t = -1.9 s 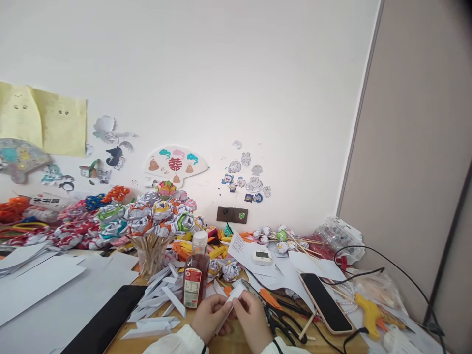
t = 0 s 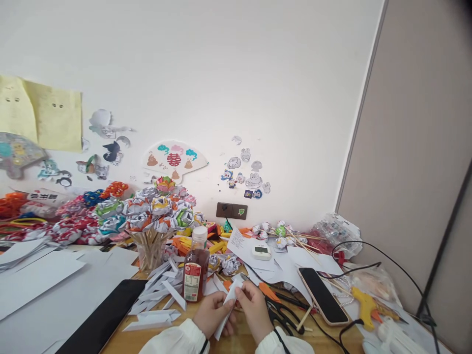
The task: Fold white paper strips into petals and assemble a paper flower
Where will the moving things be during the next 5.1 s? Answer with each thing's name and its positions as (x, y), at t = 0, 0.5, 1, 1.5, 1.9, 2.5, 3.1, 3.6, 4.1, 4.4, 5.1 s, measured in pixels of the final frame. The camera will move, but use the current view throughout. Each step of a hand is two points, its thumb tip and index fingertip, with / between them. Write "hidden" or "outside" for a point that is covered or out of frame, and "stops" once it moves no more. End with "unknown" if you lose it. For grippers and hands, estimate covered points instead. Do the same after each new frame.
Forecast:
folded white paper strip: (228, 306) (228, 310) (228, 310) (228, 309) (228, 310) (229, 311) (228, 320) (229, 320) (229, 319) (230, 316) (234, 313)
left hand: (237, 297)/(232, 306) (238, 302)/(232, 308) (239, 301)/(235, 307) (239, 298)/(234, 308) (237, 295)/(234, 309) (235, 292)/(235, 308) (233, 292)/(228, 300) (232, 290)/(225, 303) (235, 294)/(223, 307) (235, 296)/(223, 309) (236, 300)/(225, 316)
right hand: (236, 288)/(241, 300) (237, 287)/(239, 302) (238, 287)/(239, 300) (238, 285)/(240, 300) (239, 285)/(241, 299) (238, 286)/(241, 301) (231, 297)/(240, 311) (232, 295)/(242, 310) (233, 293)/(242, 309) (236, 289)/(243, 306) (242, 283)/(246, 300)

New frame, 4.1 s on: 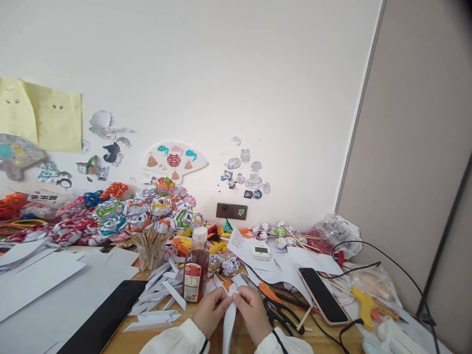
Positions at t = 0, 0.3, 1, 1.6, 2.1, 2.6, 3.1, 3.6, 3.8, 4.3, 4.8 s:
folded white paper strip: (229, 319) (230, 316) (234, 313) (234, 309) (235, 304) (239, 302) (242, 296) (235, 301) (234, 298) (236, 295) (234, 301)
left hand: (235, 295)/(223, 307) (235, 296)/(223, 309) (236, 300)/(226, 316) (235, 302)/(225, 313) (234, 303)/(228, 311) (240, 305)/(235, 310) (240, 303)/(237, 308) (235, 321)/(241, 303) (234, 316)/(242, 298) (234, 302)/(240, 308) (234, 297)/(237, 312)
right hand: (233, 293)/(242, 309) (236, 289)/(243, 306) (242, 283)/(246, 300) (245, 281)/(250, 297) (247, 280)/(249, 296) (249, 278)/(251, 294) (254, 273)/(257, 290) (241, 284)/(246, 299) (242, 284)/(243, 299) (244, 281)/(232, 288) (240, 284)/(234, 293)

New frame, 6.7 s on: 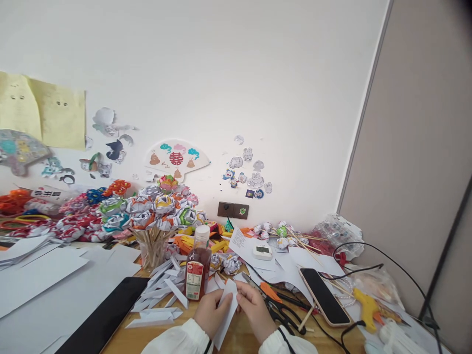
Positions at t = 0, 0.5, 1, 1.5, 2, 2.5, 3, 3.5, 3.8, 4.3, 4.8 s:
folded white paper strip: (226, 313) (238, 302) (230, 287) (229, 279) (231, 276) (232, 278) (227, 281) (230, 281) (229, 281) (228, 280) (228, 308)
left hand: (231, 292)/(230, 309) (232, 289)/(229, 276) (226, 282)/(222, 287) (231, 289)/(225, 297) (231, 287)/(228, 293) (230, 284)/(228, 296) (231, 300)/(230, 289) (238, 304)/(234, 290) (239, 304)/(232, 291) (238, 303)/(232, 291) (220, 279)/(225, 283)
right hand: (234, 293)/(227, 285) (243, 288)/(231, 279) (240, 293)/(234, 285) (238, 300)/(231, 287) (235, 300)/(233, 291) (236, 301)/(234, 293) (237, 295)/(232, 289) (237, 294)/(235, 291) (237, 295)/(235, 291) (237, 293)/(237, 280) (243, 288)/(234, 281)

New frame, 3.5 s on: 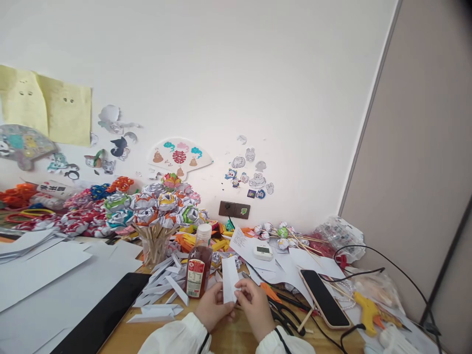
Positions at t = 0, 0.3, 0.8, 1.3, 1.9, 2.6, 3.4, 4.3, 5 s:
folded white paper strip: (230, 279) (230, 279) (229, 279) (228, 306) (230, 295) (234, 308) (234, 315) (236, 310) (221, 287)
left hand: (238, 303)/(234, 289) (239, 303)/(233, 290) (239, 302)/(232, 289) (221, 278)/(226, 282) (232, 288)/(233, 287) (231, 288)/(230, 296) (233, 290)/(233, 300) (239, 295)/(237, 305) (225, 280)/(223, 292)
right hand: (237, 293)/(235, 290) (237, 294)/(235, 289) (237, 292)/(237, 279) (243, 287)/(234, 280) (245, 279)/(237, 277) (242, 283)/(235, 284) (236, 289)/(234, 297) (241, 283)/(240, 292) (233, 305)/(227, 304)

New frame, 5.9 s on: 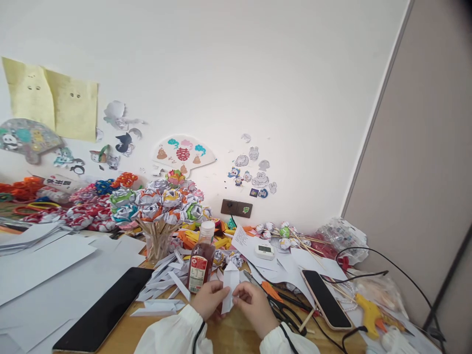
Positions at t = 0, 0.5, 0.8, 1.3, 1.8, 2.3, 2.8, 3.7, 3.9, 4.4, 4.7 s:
left hand: (234, 288)/(227, 296) (233, 316)/(237, 296) (239, 307)/(237, 296) (233, 314)/(238, 293) (237, 302)/(233, 293) (233, 306)/(234, 295) (236, 297)/(230, 294) (236, 301)/(230, 298) (236, 301)/(230, 300) (237, 297)/(231, 297) (236, 298)/(231, 292)

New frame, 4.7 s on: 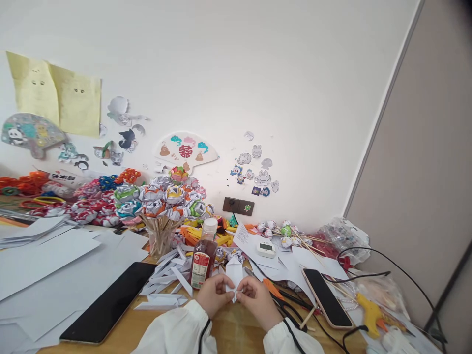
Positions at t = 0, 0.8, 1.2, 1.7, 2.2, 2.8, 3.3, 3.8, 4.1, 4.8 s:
left hand: (238, 294)/(233, 288) (233, 292)/(234, 286) (237, 291)/(234, 284) (233, 288)/(232, 278) stops
right hand: (237, 295)/(238, 293) (238, 296)/(237, 288) (238, 296)/(236, 289) (235, 298)/(237, 283) (235, 297)/(235, 283) (232, 301)/(233, 283) (233, 302)/(234, 283) (235, 294)/(233, 285) (235, 294)/(234, 285) (234, 292)/(236, 282)

